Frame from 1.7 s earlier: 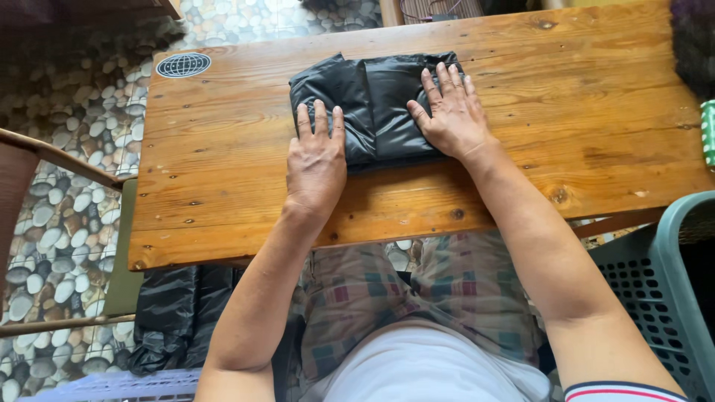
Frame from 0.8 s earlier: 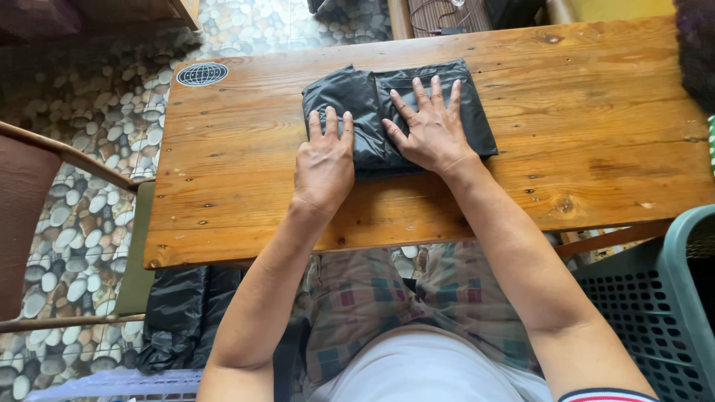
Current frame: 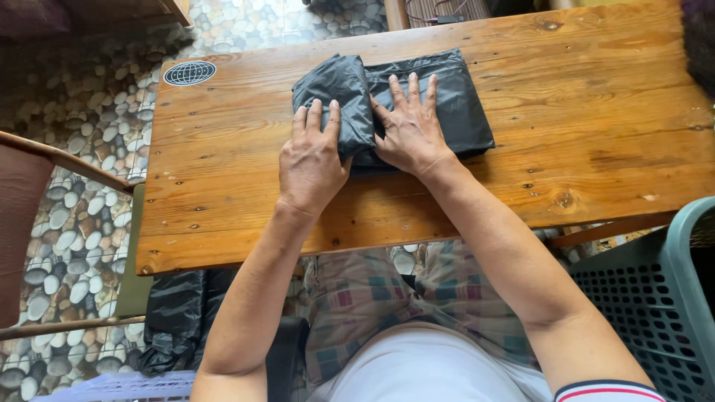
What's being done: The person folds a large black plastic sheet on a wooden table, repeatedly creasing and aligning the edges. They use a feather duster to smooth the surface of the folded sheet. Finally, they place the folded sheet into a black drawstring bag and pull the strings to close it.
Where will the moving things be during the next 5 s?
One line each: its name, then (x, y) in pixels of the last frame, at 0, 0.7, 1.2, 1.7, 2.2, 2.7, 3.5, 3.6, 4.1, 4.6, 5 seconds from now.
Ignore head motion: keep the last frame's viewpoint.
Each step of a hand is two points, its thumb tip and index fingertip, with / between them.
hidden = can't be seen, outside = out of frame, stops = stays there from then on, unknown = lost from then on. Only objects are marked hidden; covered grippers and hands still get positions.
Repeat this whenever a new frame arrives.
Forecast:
folded black plastic sheet: (389, 112) (389, 114) (392, 112) (390, 109) (393, 97) (345, 107) (348, 112) (352, 111) (380, 103) (378, 104) (387, 165)
left hand: (350, 153)/(335, 102) (375, 139)/(367, 111) (373, 143)/(370, 114) (372, 146)/(371, 119) (376, 148)/(373, 119) (349, 129)/(352, 117) (332, 112)/(290, 96) (329, 112)/(288, 83) (344, 114)/(337, 89) (348, 103)/(335, 112) (387, 116)/(364, 130)
right hand: (363, 128)/(362, 94) (371, 135)/(373, 100) (388, 142)/(373, 85) (461, 100)/(481, 90) (399, 123)/(426, 107) (382, 150)/(365, 100) (380, 97)/(397, 92) (362, 111)/(382, 92) (367, 115)/(393, 97) (379, 94)/(401, 93) (379, 104)/(374, 63)

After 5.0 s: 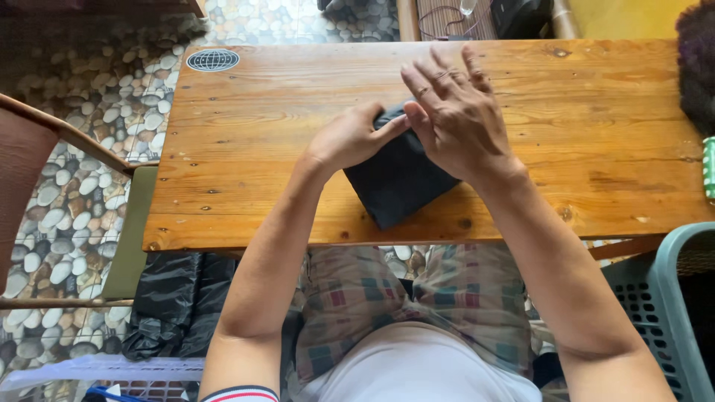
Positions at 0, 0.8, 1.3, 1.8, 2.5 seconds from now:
left hand: (409, 118)/(383, 131) (417, 103)/(406, 121) (377, 99)/(372, 81) (406, 152)/(376, 119) (380, 133)/(334, 102)
right hand: (406, 105)/(403, 67) (414, 104)/(431, 119) (391, 101)/(411, 129) (387, 98)/(401, 130) (396, 94)/(418, 121)

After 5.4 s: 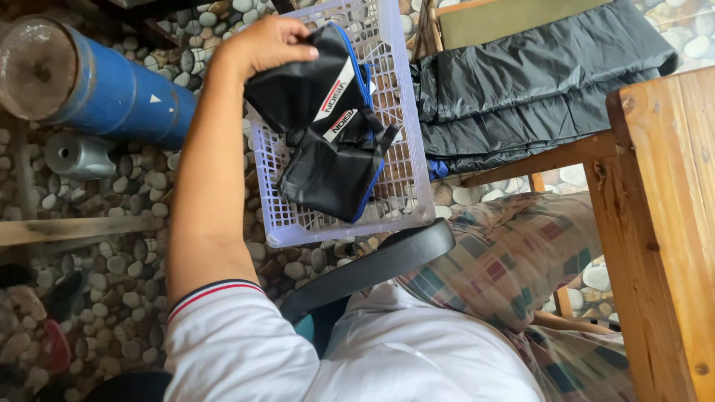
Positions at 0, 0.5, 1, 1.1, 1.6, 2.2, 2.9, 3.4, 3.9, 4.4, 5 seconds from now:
black VISION pouch with blue zipper: (307, 84) (432, 120) outside (693, 210) outside outside outside outside outside outside hidden

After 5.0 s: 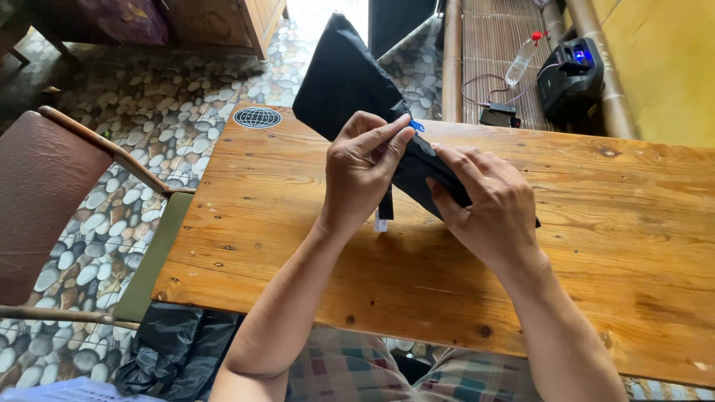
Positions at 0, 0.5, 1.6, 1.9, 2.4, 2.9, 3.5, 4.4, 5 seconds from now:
folded black plastic sheet: (447, 188) (443, 190) (462, 183) (457, 184) (456, 193) (463, 199) (445, 192) (439, 193) (450, 181)
black VISION pouch with blue zipper: (352, 92) (361, 94) (387, 78) (379, 83) (375, 81) (387, 76) (405, 68) (399, 71) (384, 78)
left hand: (407, 132)/(406, 113) (418, 144)/(418, 125) (425, 161)/(419, 144) (424, 163)/(416, 158) (417, 157)/(411, 155) (439, 161)/(427, 148) (400, 147)/(386, 111) (414, 156)/(400, 129) (412, 162)/(395, 146)
right hand: (436, 181)/(436, 150) (432, 183)/(431, 149) (452, 170)/(456, 122) (448, 171)/(450, 125) (438, 174)/(446, 127) (458, 159)/(481, 116) (477, 147)/(504, 112) (470, 160)/(491, 119) (449, 180)/(467, 151)

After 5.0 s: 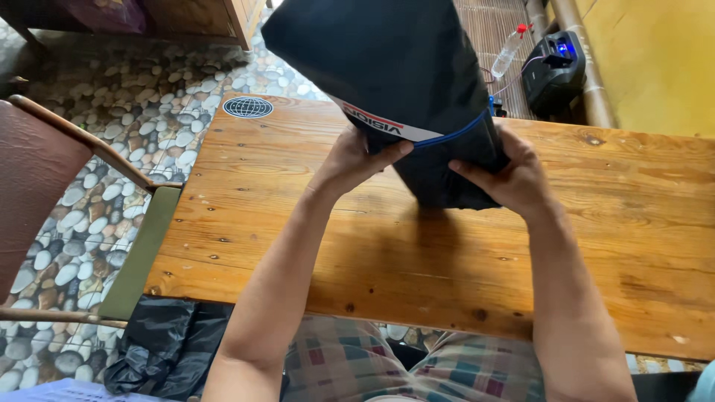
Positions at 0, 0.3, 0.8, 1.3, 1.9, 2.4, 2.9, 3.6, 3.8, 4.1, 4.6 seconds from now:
folded black plastic sheet: (447, 170) (471, 165) (473, 172) (491, 158) (450, 176) (441, 167) (442, 136) (502, 128) (471, 150) (464, 158) (490, 134)
black VISION pouch with blue zipper: (382, 65) (389, 70) (373, 87) (474, 42) (435, 63) (408, 56) (364, 53) (410, 66) (373, 123) (366, 130) (413, 71)
left hand: (411, 150)/(393, 134) (402, 147)/(380, 138) (427, 167)/(444, 126) (467, 106)/(410, 37) (442, 139)/(408, 100) (423, 117)/(391, 93) (404, 95)/(365, 83) (430, 128)/(391, 80) (425, 155)/(415, 92) (426, 167)/(432, 118) (437, 125)/(371, 70)
right hand: (446, 168)/(464, 140) (474, 171)/(490, 143) (467, 177)/(482, 157) (492, 144)/(505, 112) (451, 154)/(471, 135) (458, 164)/(469, 120) (439, 147)/(450, 119) (494, 140)/(519, 120) (472, 162)/(486, 137) (460, 171)/(464, 139) (474, 137)/(495, 117)

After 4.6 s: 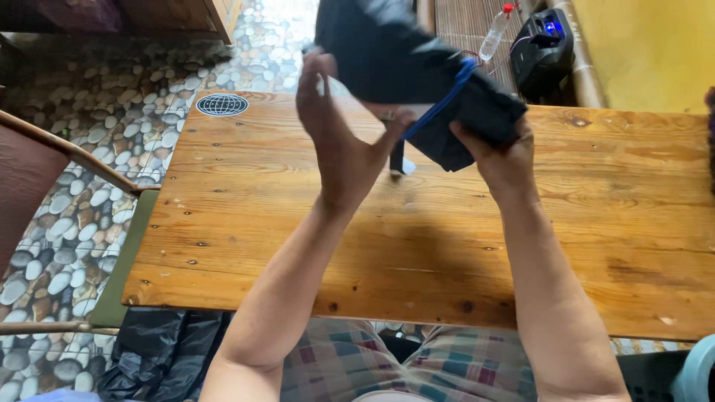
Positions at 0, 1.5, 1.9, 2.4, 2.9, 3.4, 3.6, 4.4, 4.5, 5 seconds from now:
folded black plastic sheet: (469, 121) (436, 147) (441, 149) (429, 153) (462, 139) (501, 122) (506, 129) (512, 175) (482, 185) (451, 207)
black VISION pouch with blue zipper: (385, 58) (394, 79) (398, 77) (389, 77) (440, 110) (418, 136) (423, 145) (487, 208) (478, 218) (456, 241)
left hand: (410, 115)/(334, 60) (408, 117)/(376, 88) (419, 126)/(387, 95) (409, 121)/(379, 101) (369, 102)/(343, 69) (389, 124)/(381, 111) (381, 138)/(382, 123) (457, 222)/(464, 170) (460, 221)/(461, 177) (444, 240)/(436, 187)
right hand: (453, 125)/(473, 102) (430, 130)/(439, 112) (427, 130)/(442, 107) (455, 122)/(433, 110) (476, 116)/(480, 110) (453, 138)/(454, 136) (465, 146)/(469, 149) (509, 199)/(508, 175) (497, 210)/(504, 189) (457, 228)/(467, 212)

